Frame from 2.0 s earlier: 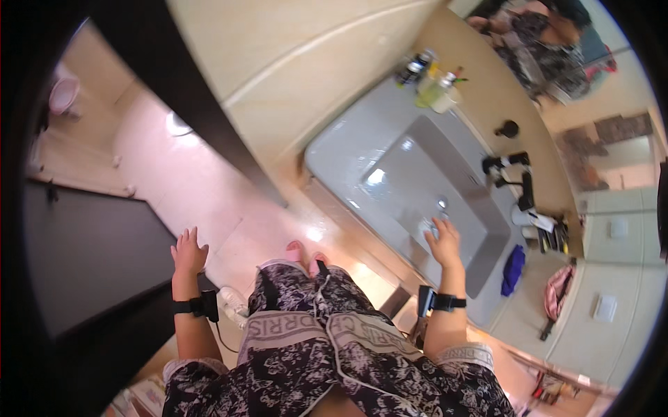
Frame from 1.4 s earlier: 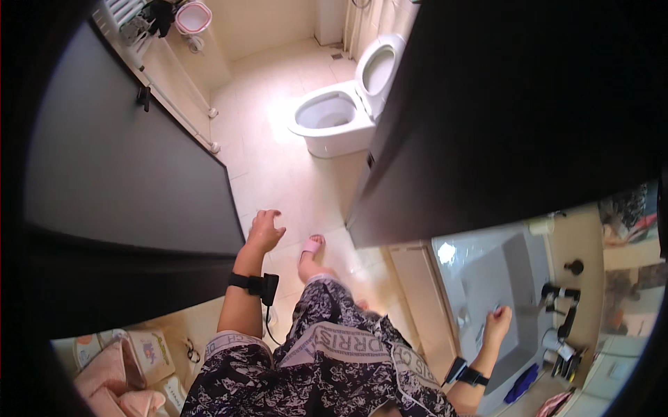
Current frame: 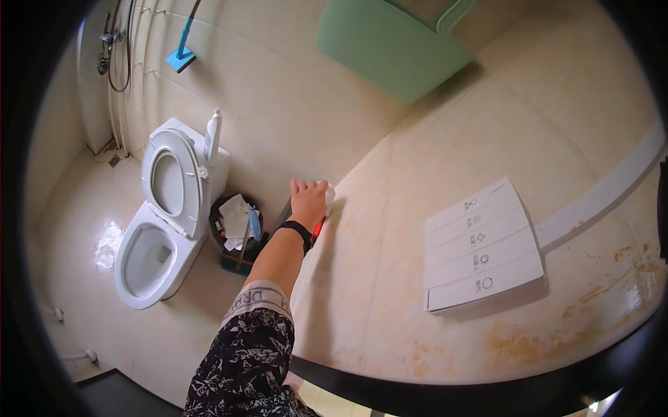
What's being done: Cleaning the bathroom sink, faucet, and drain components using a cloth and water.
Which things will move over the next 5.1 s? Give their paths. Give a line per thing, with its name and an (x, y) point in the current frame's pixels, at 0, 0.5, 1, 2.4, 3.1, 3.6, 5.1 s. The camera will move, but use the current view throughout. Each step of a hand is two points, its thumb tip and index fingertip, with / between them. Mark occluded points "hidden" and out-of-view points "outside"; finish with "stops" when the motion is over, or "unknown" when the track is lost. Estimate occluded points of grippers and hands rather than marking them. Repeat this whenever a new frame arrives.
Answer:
white toilet paper roll: (327, 198) (209, 313) outside (354, 416) (291, 217) (304, 208) hidden
left hand: (321, 201)/(324, 190) (181, 301)/(177, 280) outside/(276, 412) outside/(346, 393) (293, 234)/(282, 201) (297, 219)/(271, 187) outside/(425, 410)
right hand: (416, 377)/(421, 366) (374, 394)/(370, 383) outside/(309, 416) (406, 408)/outside (396, 384)/(392, 384) (392, 399)/(389, 399) outside

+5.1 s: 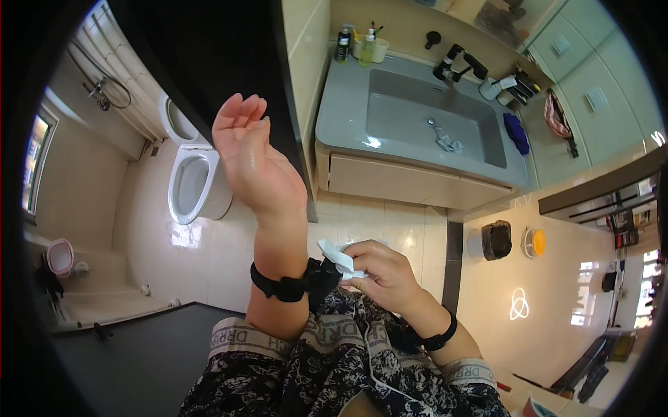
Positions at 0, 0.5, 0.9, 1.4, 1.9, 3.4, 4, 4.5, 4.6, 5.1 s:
crumpled white tissue: (339, 261) (403, 246) (443, 214) (448, 223) (462, 305) (460, 304) (445, 297) (470, 311) (468, 315) (472, 310)
left hand: (256, 122)/(237, 96) (308, 124)/(294, 85) (440, 253)/(442, 199) (431, 231)/(438, 218) (439, 330)/(467, 307) (440, 316)/(462, 314) (436, 320)/(442, 298) (455, 329)/(468, 319) (450, 332)/(467, 323) (455, 323)/(473, 316)
right hand: (341, 281)/(349, 269) (422, 247)/(405, 231) (462, 211)/(447, 194) (514, 214)/(501, 204) (520, 219)/(515, 213) (541, 224)/(537, 218) (581, 249)/(576, 237) (578, 241)/(572, 230) (577, 240)/(572, 229) (583, 248)/(577, 235)

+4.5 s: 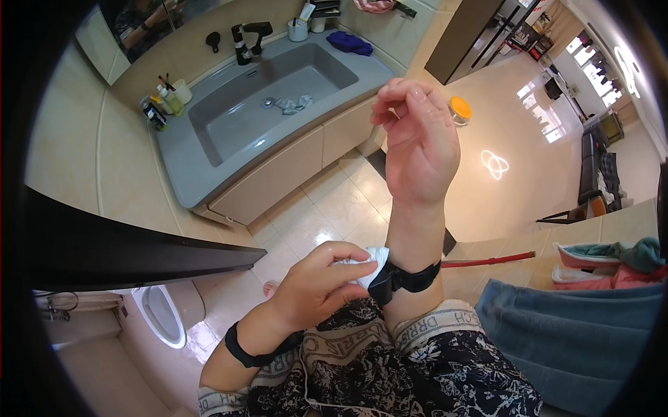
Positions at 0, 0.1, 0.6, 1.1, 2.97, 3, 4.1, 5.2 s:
crumpled white tissue: (368, 264) (371, 268) (376, 259) (342, 254) (221, 189) (221, 189) (378, 69) (195, 205)
left hand: (368, 292)/(372, 273) (369, 296)/(375, 279) (371, 281)/(377, 267) (342, 265)/(334, 252) (201, 187)/(202, 182) (199, 186)/(200, 181) (227, 155)/(228, 154) (206, 219)/(207, 216)
right hand: (419, 94)/(395, 90) (422, 92)/(400, 88) (449, 91)/(426, 84) (444, 80)/(421, 75) (237, 191)/(231, 188) (230, 197)/(223, 194) (379, 76)/(375, 73) (200, 207)/(202, 205)

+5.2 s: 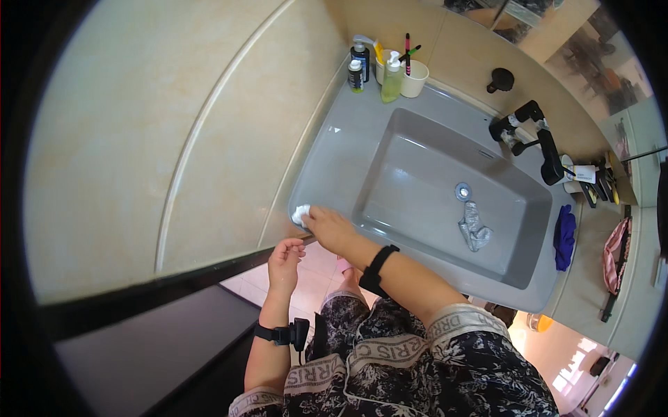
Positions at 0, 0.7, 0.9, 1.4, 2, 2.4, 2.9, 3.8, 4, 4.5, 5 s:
crumpled white tissue: (302, 215) (308, 181) (353, 114) (366, 113) (425, 88) (416, 86) (478, 114) (485, 121) (474, 128) (470, 155) (484, 146)
cream cup with pink toothbrush: (413, 78) (413, 78) (413, 78) (413, 78) (412, 76) (403, 72) stops
left hand: (296, 246)/(299, 241) (297, 223)/(301, 217) (307, 220)/(312, 213) (328, 216)/(330, 204) (331, 221)/(328, 206) (330, 219)/(328, 205) (328, 221)/(326, 207) (325, 221)/(323, 207) stops
right hand: (303, 227)/(308, 219) (318, 193)/(313, 186) (355, 127)/(356, 119) (371, 126)/(369, 116) (395, 100)/(419, 91) (386, 96)/(405, 88) (482, 126)/(484, 116) (475, 129)/(479, 128) (472, 141)/(472, 135) (470, 160)/(471, 156) (479, 151)/(482, 145)

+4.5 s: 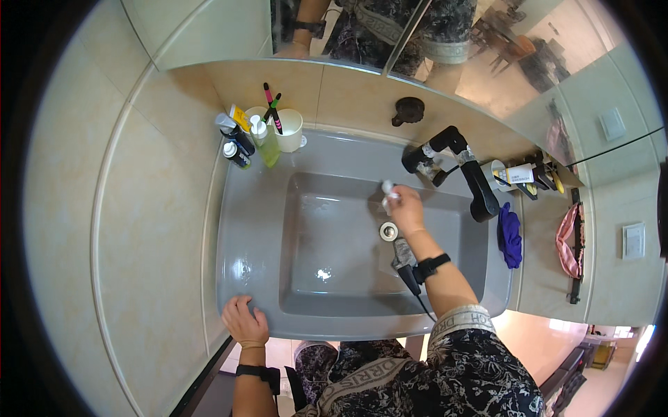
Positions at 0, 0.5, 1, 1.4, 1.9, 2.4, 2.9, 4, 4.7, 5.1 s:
crumpled white tissue: (389, 193) (403, 177) (494, 180) (486, 206) (468, 171) (472, 167) (500, 210) (501, 220) (497, 200) (463, 150)
right hand: (390, 199)/(390, 194) (398, 185)/(400, 177) (497, 176)/(489, 172) (494, 210)/(483, 199) (484, 182)/(471, 169) (481, 173)/(470, 162) (498, 219)/(495, 202) (500, 216)/(499, 209) (494, 193)/(490, 185) (474, 152)/(463, 152)

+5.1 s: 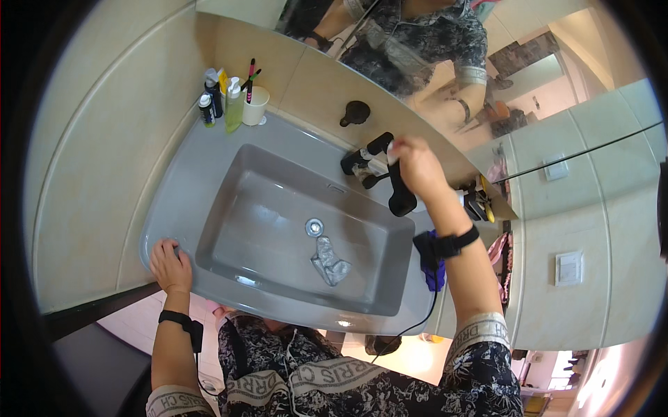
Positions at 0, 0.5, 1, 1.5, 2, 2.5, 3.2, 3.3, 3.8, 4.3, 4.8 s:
crumpled white tissue: (392, 149) (386, 153) (380, 156) (383, 161) (267, 122) hidden hidden hidden (269, 285) (334, 200) (339, 171)
left hand: (178, 254)/(173, 246) (181, 254)/(176, 246) (182, 254)/(177, 246) (179, 258)/(174, 250) (173, 258)/(168, 250) (180, 257)/(176, 251) (176, 258)/(172, 252) (175, 257)/(172, 252) (178, 251)/(176, 244) (221, 274)/(223, 268) (219, 280)/(218, 271)
right hand: (403, 157)/(394, 155) (403, 137)/(395, 126) (359, 165)/(364, 154) (388, 158)/(391, 156) (348, 158)/(353, 151) (276, 131)/(276, 113) (202, 203)/(202, 202) (200, 232)/(200, 232) (274, 292)/(269, 283) (328, 215)/(329, 203) (334, 194)/(337, 179)

